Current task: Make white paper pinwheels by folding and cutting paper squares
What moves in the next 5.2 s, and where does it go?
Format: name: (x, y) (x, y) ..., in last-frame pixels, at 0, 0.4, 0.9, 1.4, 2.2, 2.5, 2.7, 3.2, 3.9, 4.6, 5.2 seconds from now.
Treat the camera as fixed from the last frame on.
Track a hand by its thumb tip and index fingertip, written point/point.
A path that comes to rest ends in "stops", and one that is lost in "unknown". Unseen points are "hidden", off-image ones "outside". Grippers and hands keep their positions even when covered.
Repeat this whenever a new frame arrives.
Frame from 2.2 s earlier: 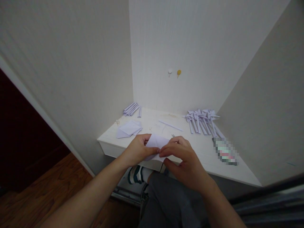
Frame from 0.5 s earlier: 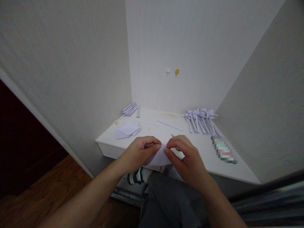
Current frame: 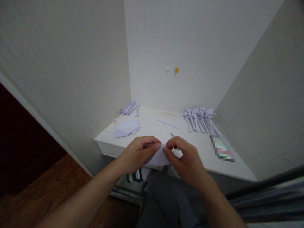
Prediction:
folded white paper: (160, 158) (160, 157) (159, 160) (159, 161) (164, 157) (167, 150) (167, 151) (167, 150) (157, 150) stops
left hand: (163, 146)/(163, 150) (162, 147)/(161, 148) (163, 147)/(161, 148) (163, 148)/(160, 147) (164, 152)/(161, 151) (164, 152)/(157, 150) (164, 150)/(156, 150) (160, 147)/(152, 154) (156, 142)/(152, 156) (154, 140)/(148, 155) (154, 142)/(150, 155)
right hand: (166, 148)/(167, 152) (164, 149)/(165, 145) (163, 149)/(163, 152) (163, 149)/(162, 153) (165, 146)/(164, 149) (170, 140)/(170, 144) (170, 140)/(170, 143) (171, 138)/(171, 142) (165, 145)/(166, 151) stops

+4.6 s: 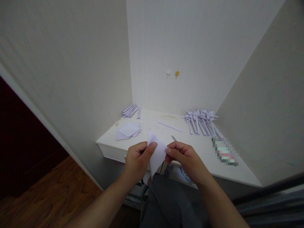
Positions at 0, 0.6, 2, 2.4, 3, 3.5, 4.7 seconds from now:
folded white paper: (157, 153) (158, 154) (164, 158) (162, 160) (162, 144) (164, 142) (159, 149)
left hand: (156, 143)/(150, 158) (155, 145)/(151, 158) (155, 147)/(152, 160) (152, 140)/(147, 156) (164, 148)/(162, 160) (163, 153)/(158, 166) (158, 159)/(152, 168)
right hand: (165, 149)/(165, 154) (166, 147)/(167, 154) (166, 151)/(163, 155) (164, 152)/(163, 157) (168, 143)/(167, 150) (168, 141)/(168, 147) (162, 150)/(162, 156)

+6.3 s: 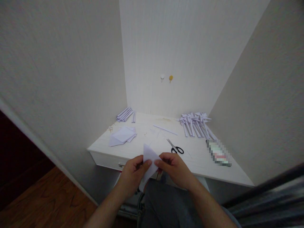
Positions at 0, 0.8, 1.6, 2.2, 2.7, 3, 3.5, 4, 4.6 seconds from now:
folded white paper: (151, 161) (147, 158) (142, 151) (146, 151) (145, 151) (145, 152) (145, 155) (145, 156) (146, 158)
black-handled scissors: (174, 148) (169, 149) (166, 159) (164, 165) (162, 169) stops
left hand: (152, 161)/(153, 165) (146, 156)/(146, 165) (148, 152)/(147, 152) (150, 154)/(149, 155) (149, 152)/(147, 157) (150, 154)/(147, 159) (149, 155)/(150, 159) (148, 152)/(149, 158) (147, 151)/(147, 160)
right hand: (154, 161)/(155, 168) (172, 152)/(176, 153) (159, 173)/(165, 169) (158, 182)/(165, 179) (156, 184)/(166, 182) (155, 185)/(167, 181) (157, 184)/(169, 182) stops

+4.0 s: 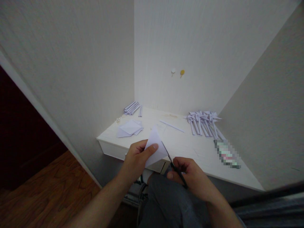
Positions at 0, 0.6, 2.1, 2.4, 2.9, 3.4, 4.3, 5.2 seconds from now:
folded white paper: (155, 148) (156, 151) (157, 156) (159, 158) (159, 161) (159, 160) (159, 161) (165, 155)
black-handled scissors: (173, 165) (172, 164) (172, 165) (173, 166) (173, 165) (172, 164) (172, 161) (182, 152)
left hand: (159, 145)/(159, 151) (158, 144)/(156, 153) (159, 144)/(150, 155) (161, 146)/(153, 157) (162, 148)/(154, 159) (161, 148)/(153, 159) (164, 150)/(154, 158) (167, 148)/(165, 154)
right hand: (165, 175)/(178, 176) (164, 175)/(177, 176) (162, 172)/(175, 175) (163, 171)/(172, 175) (161, 171)/(173, 174) (161, 171)/(171, 174) (161, 164)/(170, 170) (170, 156)/(172, 162)

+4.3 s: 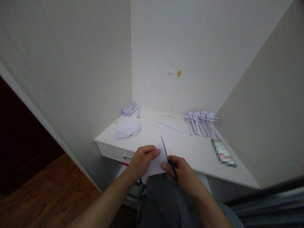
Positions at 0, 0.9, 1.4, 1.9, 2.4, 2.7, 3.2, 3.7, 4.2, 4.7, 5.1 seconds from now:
folded white paper: (157, 161) (163, 155) (167, 150) (171, 148) (172, 147) (164, 160) (157, 155) (151, 148) (152, 149) (153, 147) (142, 136)
black-handled scissors: (169, 161) (179, 152) (185, 150) (188, 150) (189, 149) (181, 153) (175, 154) (177, 156) (176, 156) (176, 156) (168, 161)
left hand: (161, 150)/(151, 159) (164, 148)/(162, 154) (168, 158)/(164, 168) (170, 166)/(163, 175) (167, 166)/(165, 174) (166, 163)/(164, 168) (161, 156)/(155, 164) (158, 152)/(151, 162) (163, 156)/(160, 160) (159, 152)/(155, 161) (149, 141)/(143, 155)
right hand: (158, 164)/(168, 170) (168, 156)/(170, 162) (173, 152)/(175, 157) (177, 150)/(178, 155) (178, 150)/(180, 155) (169, 159)/(173, 164) (166, 158)/(169, 164) (167, 163)/(168, 165) (165, 161)/(167, 164) (165, 161)/(168, 164) (160, 171)/(165, 173)

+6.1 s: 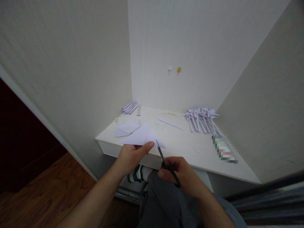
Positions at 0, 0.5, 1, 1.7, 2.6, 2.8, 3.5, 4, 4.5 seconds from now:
folded white paper: (144, 136) (137, 133) (155, 144) (157, 143) (142, 129) stops
black-handled scissors: (164, 161) (167, 159) (182, 151) (182, 151) (168, 160) stops
left hand: (153, 142)/(147, 152) (148, 139)/(143, 151) (165, 154)/(164, 157) (166, 153)/(164, 160) (155, 141)/(152, 149) stops
right hand: (157, 175)/(168, 176) (158, 171)/(165, 173) (169, 157)/(171, 158) (167, 157)/(172, 157) (159, 176)/(161, 173) (156, 177)/(162, 172) stops

